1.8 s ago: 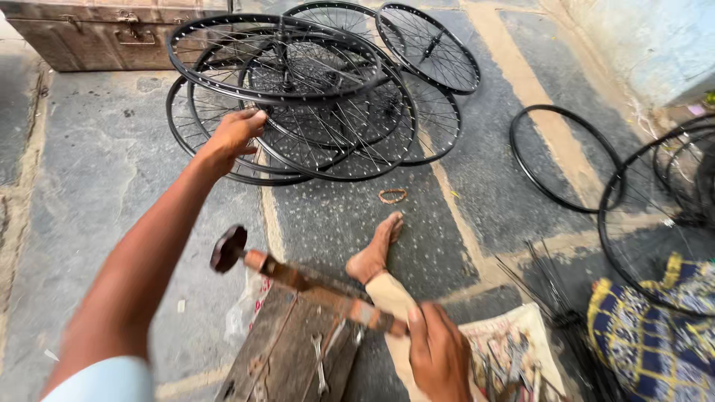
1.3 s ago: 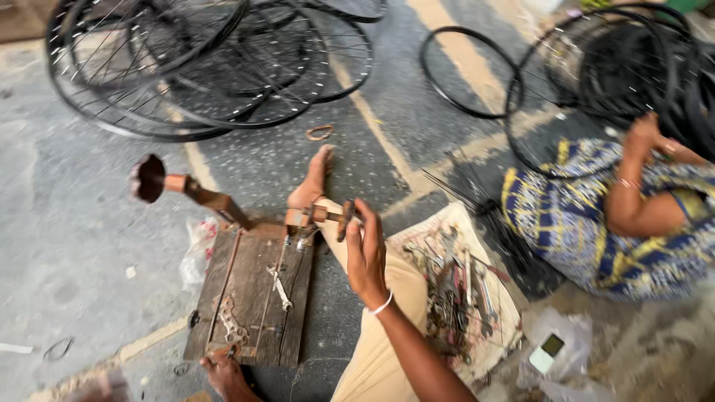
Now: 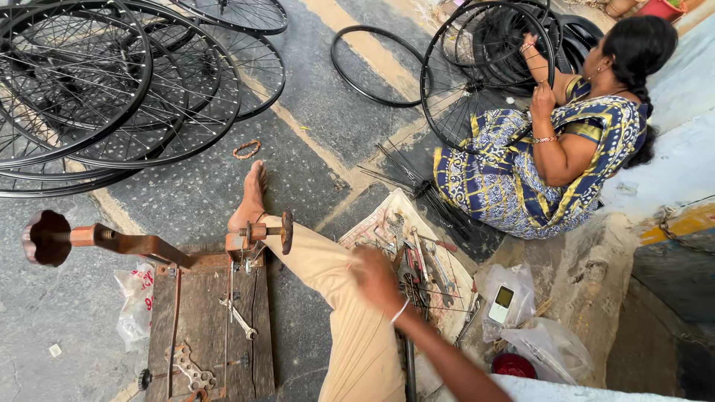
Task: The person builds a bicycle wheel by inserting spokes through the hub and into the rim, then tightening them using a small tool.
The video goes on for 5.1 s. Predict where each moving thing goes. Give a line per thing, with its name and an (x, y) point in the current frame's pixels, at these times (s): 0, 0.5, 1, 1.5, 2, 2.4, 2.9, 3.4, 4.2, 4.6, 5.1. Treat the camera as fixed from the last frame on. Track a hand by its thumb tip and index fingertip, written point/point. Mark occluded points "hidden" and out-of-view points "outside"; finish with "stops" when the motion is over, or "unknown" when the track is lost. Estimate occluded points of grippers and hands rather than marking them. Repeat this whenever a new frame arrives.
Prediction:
black spoked bicycle wheel: hidden hidden outside outside outside (636, 23) (120, 26) (130, 224) (197, 232) stops
left hand: (219, 314)/(221, 318) (229, 257)/(233, 260) (247, 199)/(254, 204) (264, 154)/(271, 162) (264, 145)/(266, 153) (254, 136)/(228, 103) (190, 53)/(159, 18) (168, 240)/(151, 205) (211, 258)/(208, 232) (205, 254)/(204, 234) (200, 238)/(207, 236)
right hand: (352, 268)/(354, 253) (528, 88)/(539, 93) (520, 71)/(534, 71) outside outside outside unknown

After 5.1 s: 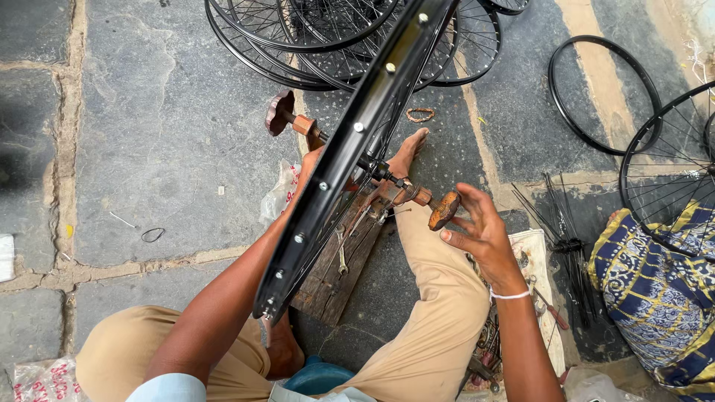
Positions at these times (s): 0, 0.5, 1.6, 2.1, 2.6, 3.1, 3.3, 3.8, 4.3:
rusty truing stand with wooden base: (341, 237) (341, 237) (341, 237) (341, 237) (342, 219) (346, 232) (337, 225) (350, 242) (324, 228)
left hand: (350, 157)/(354, 158) (351, 150)/(346, 163) (287, 80)/(288, 95) (272, 68)/(275, 83) (308, 57)/(305, 81) (288, 125)/(279, 87) (256, 140)/(251, 122) (314, 102)/(304, 105) (299, 91)/(304, 78)
right hand: (441, 235)/(456, 187) (471, 202)/(449, 206) (490, 190)/(459, 190) (440, 219)/(456, 188) (348, 256)/(348, 266) (350, 256)/(350, 261) (426, 234)/(420, 229) (431, 205)/(440, 195) (412, 183)/(413, 168)

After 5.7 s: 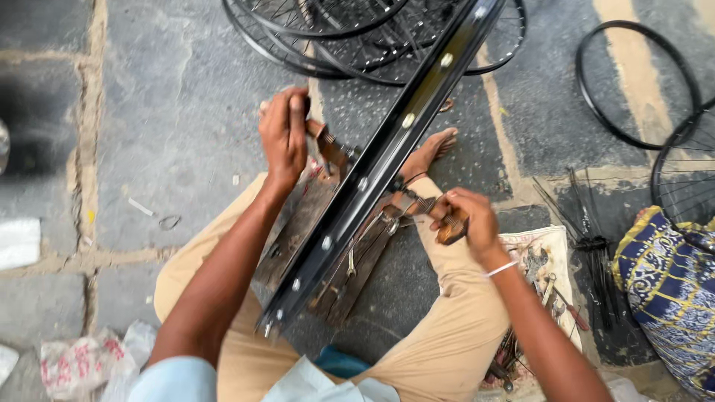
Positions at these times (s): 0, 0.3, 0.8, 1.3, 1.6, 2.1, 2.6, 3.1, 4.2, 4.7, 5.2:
black spoked bicycle wheel: (374, 168) (374, 168) (374, 168) (374, 168) (374, 168) (384, 166) (366, 151) (359, 145) (373, 139) (346, 165) (348, 167)
rusty truing stand with wooden base: (341, 234) (340, 232) (346, 226) (344, 220) stops
small round metal spoke key: hidden hidden hidden hidden hidden (423, 194) (435, 215) (350, 269) (357, 257) stops
left hand: (300, 92)/(306, 96) (319, 95)/(300, 97) (311, 97)/(304, 96) (291, 76)/(291, 82) (244, 167)/(253, 173) (214, 299)/(235, 281) (277, 297)/(265, 284) (294, 280)/(290, 276) (283, 288)/(270, 268) (280, 298)/(259, 276) (278, 296)/(255, 267)
right hand: (449, 196)/(445, 198) (426, 221)/(445, 210) (419, 214)/(433, 207) (471, 181)/(448, 186) (403, 228)/(398, 224) (430, 199)/(425, 198) (439, 216)/(435, 215) (347, 273)/(347, 279) (357, 256)/(354, 262) stops

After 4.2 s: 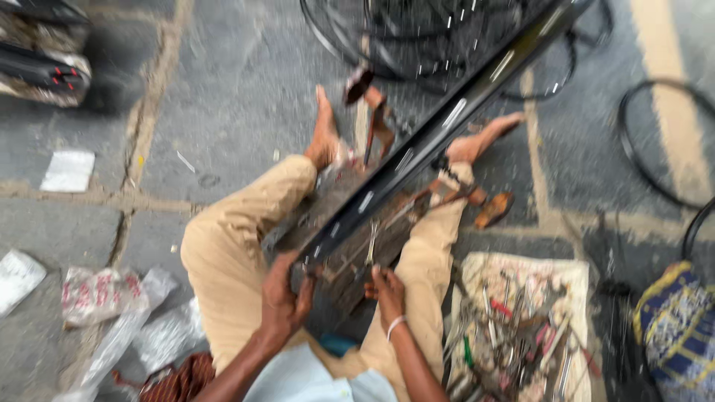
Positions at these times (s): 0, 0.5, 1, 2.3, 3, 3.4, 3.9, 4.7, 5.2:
black spoked bicycle wheel: (425, 143) (410, 142) (414, 150) (399, 159) (439, 174) (454, 179) (451, 176) (458, 179) (463, 180)
small round metal spoke key: (375, 269) (378, 270) (374, 271) (339, 252) (342, 260) (349, 249) (331, 253) (339, 263) (319, 262)
left hand: (311, 272)/(304, 250) (309, 277)/(296, 252) (308, 274)/(294, 242) (281, 264)/(281, 255) (288, 273)/(285, 264) (293, 267)/(288, 264) (298, 277)/(290, 258) (292, 277)/(289, 258) (301, 277)/(295, 256)
right hand: (375, 268)/(372, 274) (378, 269)/(376, 274) (374, 270)/(373, 277) (334, 266)/(350, 239) (326, 276)/(339, 268) (340, 268)/(359, 240) (325, 271)/(320, 249) (332, 279)/(354, 254) (319, 274)/(320, 238)

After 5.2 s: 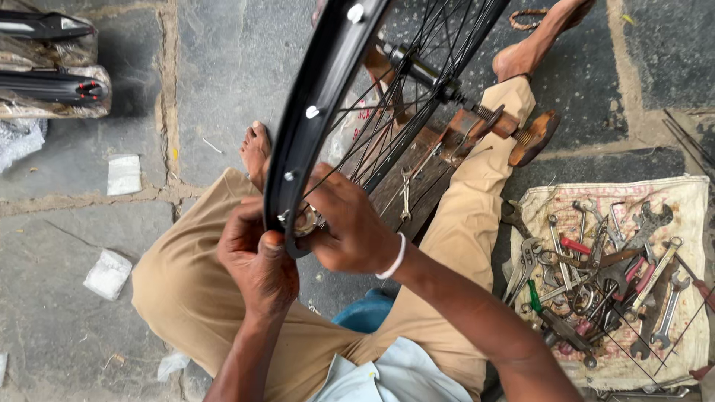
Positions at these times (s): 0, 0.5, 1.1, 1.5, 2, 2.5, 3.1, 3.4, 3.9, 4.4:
small round metal spoke key: (306, 219) (309, 221) (306, 220) (305, 209) (305, 209) (305, 208) (333, 201) (315, 204) (310, 209) (310, 224)
left hand: (273, 241)/(279, 215) (272, 236)/(278, 209) (275, 231)/(285, 209) (270, 228)/(283, 201) (271, 234)/(279, 204) (274, 232)/(281, 200) (269, 238)/(273, 221) (277, 230)/(279, 220) (275, 226)/(285, 210) (278, 233)/(288, 212)
right hand: (315, 231)/(295, 192) (317, 232)/(316, 216) (314, 209)/(307, 191) (307, 227)/(324, 220) (305, 216)/(321, 211) (301, 213)/(314, 200) (339, 215)/(343, 197) (324, 219)/(318, 193) (306, 221)/(306, 188) (324, 235)/(318, 217)

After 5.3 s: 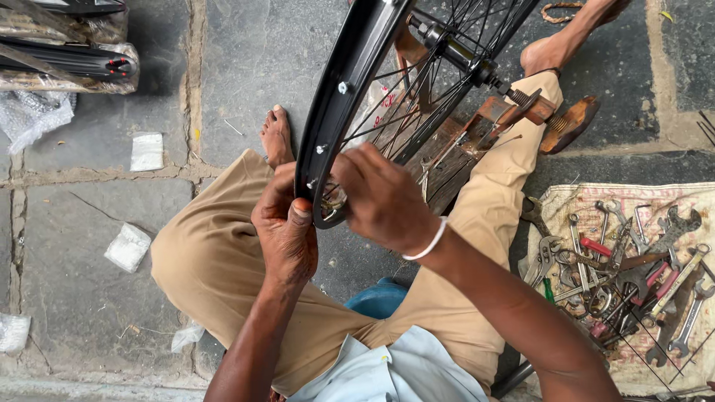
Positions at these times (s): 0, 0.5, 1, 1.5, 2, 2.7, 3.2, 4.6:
small round metal spoke key: (333, 194) (331, 199) (336, 191) (340, 197) (339, 189) (354, 176) (330, 178) (323, 179)
left hand: (301, 210)/(312, 185) (297, 204)/(307, 183) (303, 208)/(312, 183) (303, 203)/(308, 187) (304, 205)/(315, 187) (292, 198)/(298, 184) (294, 203)/(297, 179) (292, 202)/(295, 172)
right hand: (334, 182)/(331, 159) (357, 219)/(351, 199) (346, 183)/(325, 154) (343, 221)/(330, 190) (335, 209)/(345, 169) (345, 196)/(365, 174) (333, 205)/(330, 180) (324, 189)/(331, 177)

